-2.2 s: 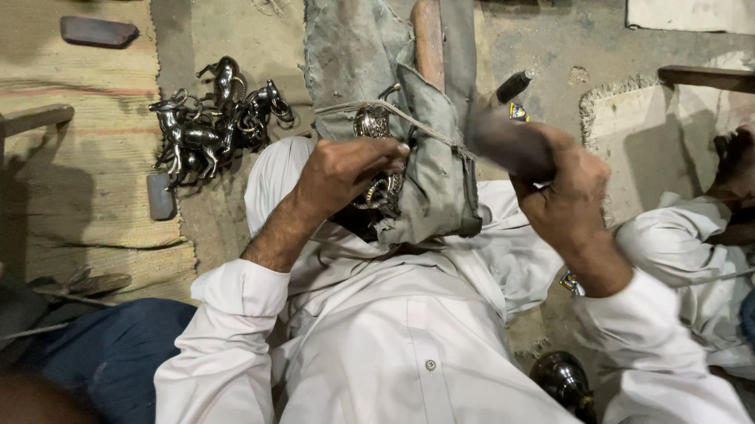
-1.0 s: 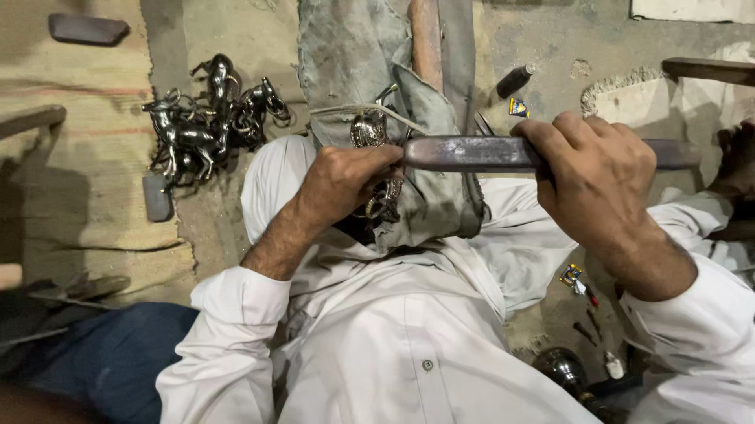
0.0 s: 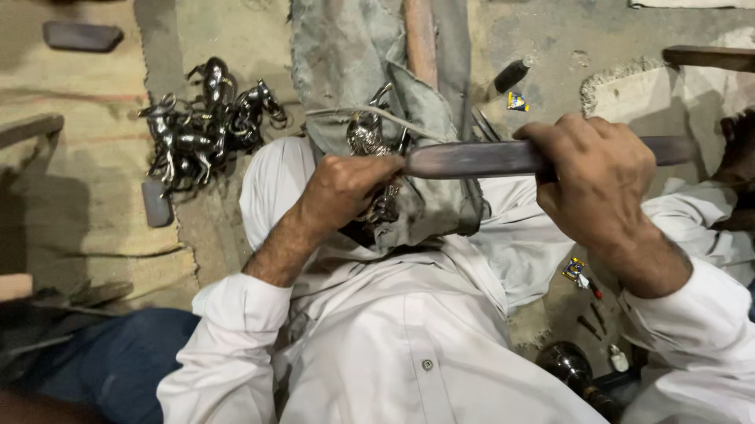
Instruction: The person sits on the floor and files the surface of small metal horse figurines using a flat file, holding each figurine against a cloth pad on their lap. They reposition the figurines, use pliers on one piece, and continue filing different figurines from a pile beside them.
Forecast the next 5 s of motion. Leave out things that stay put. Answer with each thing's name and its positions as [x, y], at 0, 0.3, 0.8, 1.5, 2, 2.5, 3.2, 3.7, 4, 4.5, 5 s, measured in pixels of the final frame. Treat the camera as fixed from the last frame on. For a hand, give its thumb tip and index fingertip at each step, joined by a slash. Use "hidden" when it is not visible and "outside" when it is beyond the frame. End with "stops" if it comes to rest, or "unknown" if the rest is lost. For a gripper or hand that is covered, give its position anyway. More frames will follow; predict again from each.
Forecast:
dark flat wooden striking bar: [549, 157] [542, 147] [549, 147] [542, 154] [541, 162] [544, 162] [535, 159] [532, 159] [518, 171] [536, 157] [519, 178]
small metal chisel: [392, 173] [400, 170] [409, 177] [406, 175] [406, 178] [408, 173] [412, 173] [412, 172] [415, 171] [415, 177] [373, 163]
left hand: [390, 173]/[402, 157] [393, 176]/[406, 155] [395, 184]/[416, 166] [396, 183]/[408, 166] [397, 181]/[406, 166] [387, 180]/[402, 166] [392, 187]/[403, 170] [394, 187]/[402, 170] [412, 197]/[406, 171] [408, 200]/[407, 174] [396, 184]/[389, 155]
right hand: [543, 156]/[533, 133] [545, 156]/[541, 127] [543, 166]/[538, 140] [541, 166]/[533, 141] [543, 169]/[532, 143] [538, 171]/[533, 137] [533, 170]/[532, 135] [528, 177]/[529, 143] [514, 190]/[514, 159] [522, 172]/[533, 141] [524, 196]/[513, 161]

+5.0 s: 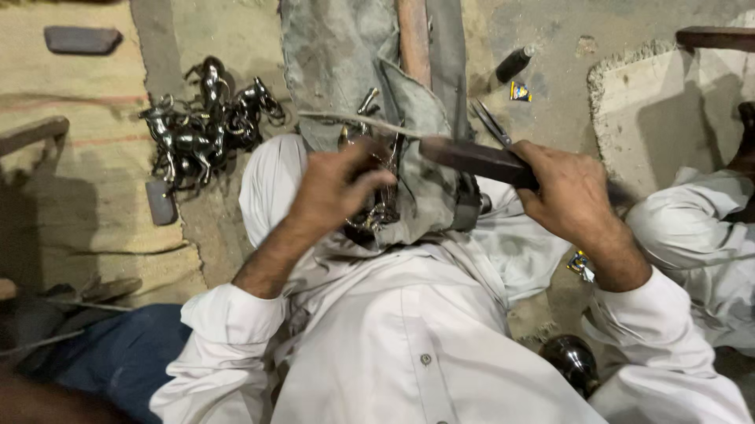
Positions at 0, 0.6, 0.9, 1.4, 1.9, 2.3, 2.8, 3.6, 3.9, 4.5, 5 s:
dark flat wooden striking bar: [519, 171] [385, 231] [381, 214] [457, 133] [484, 139] [513, 124] [542, 119] [525, 132] [521, 137] [534, 124] [502, 155]
small metal chisel: [368, 159] [272, 151] [263, 148] [321, 164] [354, 161] [357, 162] [360, 169] [381, 156] [384, 156] [386, 160] [399, 160]
left hand: [392, 180]/[384, 151] [303, 167]/[286, 147] [295, 164]/[279, 146] [348, 159]/[336, 145] [370, 155]/[362, 138] [368, 154]/[360, 136] [375, 162]/[370, 146] [386, 164]/[386, 140] [387, 167]/[383, 142] [394, 172]/[390, 152] [386, 167]/[399, 151]
right hand: [524, 189]/[513, 153] [397, 236]/[364, 187] [391, 235]/[360, 172] [434, 173]/[443, 149] [481, 159]/[487, 124] [502, 113]/[495, 95] [516, 112]/[503, 101] [523, 144]/[515, 109] [528, 140]/[523, 117] [535, 135]/[527, 113] [498, 169]/[500, 135]

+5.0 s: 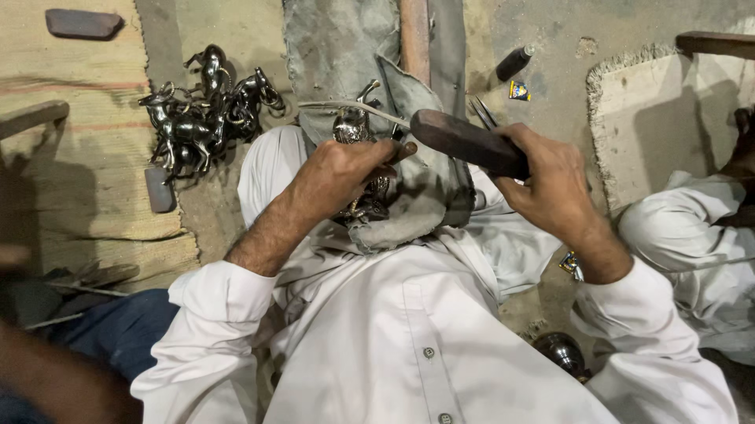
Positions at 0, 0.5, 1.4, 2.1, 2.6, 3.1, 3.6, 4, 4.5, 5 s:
dark flat wooden striking bar: [498, 153] [522, 159] [514, 154] [509, 165] [508, 168] [503, 169] [494, 195] hidden hidden hidden
small metal chisel: [396, 155] [391, 165] [410, 160] [405, 163] [407, 163] [402, 164] [245, 153] [305, 155] [316, 168] [309, 195]
engraved metal animal figurine: [359, 161] [359, 161] [359, 161] [359, 161] [359, 161] [359, 161] [359, 161] [357, 154] [429, 147] [367, 175]
left hand: [383, 162]/[397, 146] [388, 170]/[401, 158] [382, 169]/[402, 152] [392, 182]/[405, 150] [396, 188]/[404, 151] [395, 194]/[394, 159] [255, 157]/[261, 155] [311, 165]/[320, 160] [320, 169]/[328, 159] [344, 199]/[324, 164]
right hand: [494, 167]/[496, 134] [525, 168]/[509, 135] [491, 174]/[505, 145] [504, 174]/[507, 149] [510, 177]/[506, 152] [503, 177]/[502, 147] [490, 218]/[504, 190] [353, 228]/[371, 126] [533, 125]/[445, 125] [446, 107]/[364, 151]

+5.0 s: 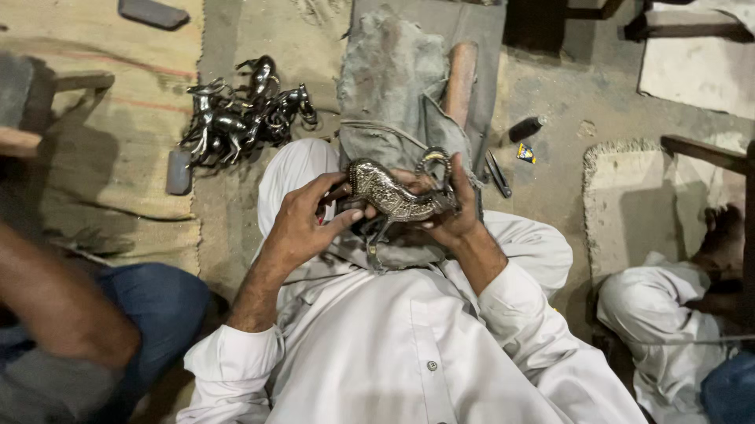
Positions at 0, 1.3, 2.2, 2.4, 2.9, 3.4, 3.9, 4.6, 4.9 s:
small metal chisel: [324, 206] hidden hidden hidden hidden [170, 106] [186, 111] [169, 127] [151, 192]
engraved metal animal figurine: [392, 196] [242, 419] outside hidden hidden hidden hidden hidden hidden
smooth dark metal animal figurine: [219, 124] [219, 124] [219, 124] [219, 124] [229, 122] [211, 121] [219, 132] [209, 136] [191, 163]
left hand: [357, 216]/[344, 181] [220, 408]/[222, 394] [266, 353]/[263, 340] [254, 249]/[251, 244] [255, 137]/[228, 134] [172, 107]/[170, 101] [186, 110]/[184, 102] [185, 124]/[188, 112] [171, 165]/[167, 155]
right hand: [466, 152]/[383, 177] [402, 173]/[392, 166] [388, 197]/[375, 188] [383, 201]/[371, 192] [379, 202]/[368, 192] [364, 209]/[353, 198] [363, 212]/[351, 202] stops

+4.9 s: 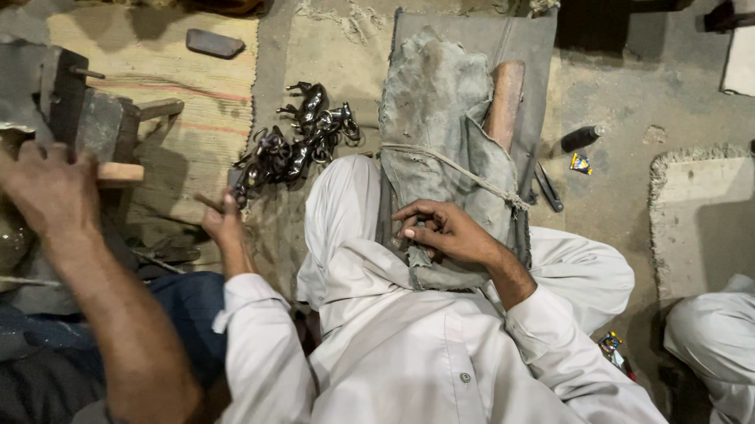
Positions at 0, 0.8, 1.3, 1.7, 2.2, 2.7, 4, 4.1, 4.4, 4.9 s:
small metal chisel: [212, 205] [235, 207] [397, 126] [380, 175] [346, 171] hidden hidden hidden hidden hidden
smooth dark metal animal figurine: [245, 179] [327, 210] [452, 185] [464, 191] stops
two-pronged metal divider: [547, 187] [547, 187] [547, 187] [547, 187] [539, 191] [552, 210] [523, 217] [522, 210] [525, 203] [499, 188]
left hand: [229, 180]/[226, 171] [290, 202]/[289, 189] [421, 138]/[418, 131] [388, 183]/[386, 173] [353, 178]/[345, 161] [312, 180]/[313, 166] [457, 199]/[447, 149] [472, 201]/[461, 148] [475, 199]/[461, 152] [474, 194]/[462, 153]
right hand: [408, 232]/[395, 220] [416, 242]/[436, 179] [486, 206]/[503, 201] [546, 179]/[556, 165] [530, 190]/[547, 176] [549, 199]/[539, 198] [513, 230]/[522, 201] [506, 219]/[514, 192] [510, 213]/[514, 189] [510, 193]/[489, 178]

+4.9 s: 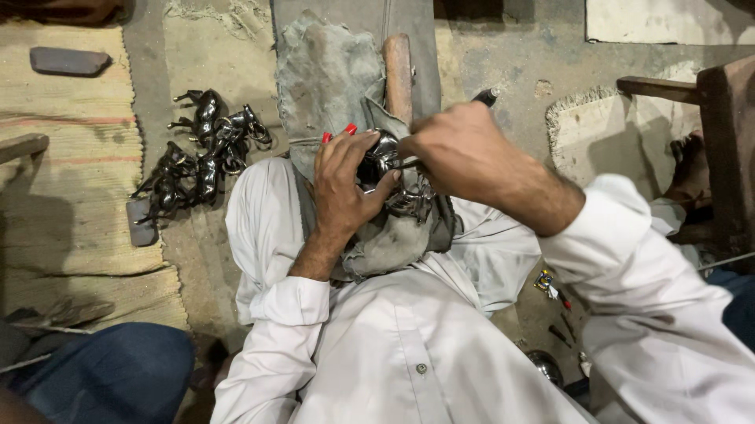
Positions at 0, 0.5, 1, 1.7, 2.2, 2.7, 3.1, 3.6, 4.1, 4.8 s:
smooth dark metal animal figurine: [382, 167] [380, 172] [382, 176] [393, 161] [393, 165] [389, 171] [387, 168] [385, 165] [384, 170] [370, 191]
two-pronged metal divider: [410, 160] hidden hidden hidden hidden hidden hidden [422, 132] [405, 133] hidden
left hand: [396, 172]/[374, 135] [402, 170]/[378, 134] [403, 172]/[379, 137] [368, 165]/[381, 134] [365, 168]/[379, 135] [363, 170]/[377, 138] [391, 167]/[372, 136] [385, 169]/[373, 133] [381, 174]/[380, 144] [355, 179]/[360, 162]
right hand: [427, 164]/[405, 153] [415, 148]/[410, 146] [415, 150]/[416, 145] [420, 194]/[415, 186] [435, 157]/[435, 156] [421, 149]/[417, 149] [393, 162]/[395, 154] [432, 145]/[419, 129] [423, 140]/[406, 128] [359, 149]/[366, 132]

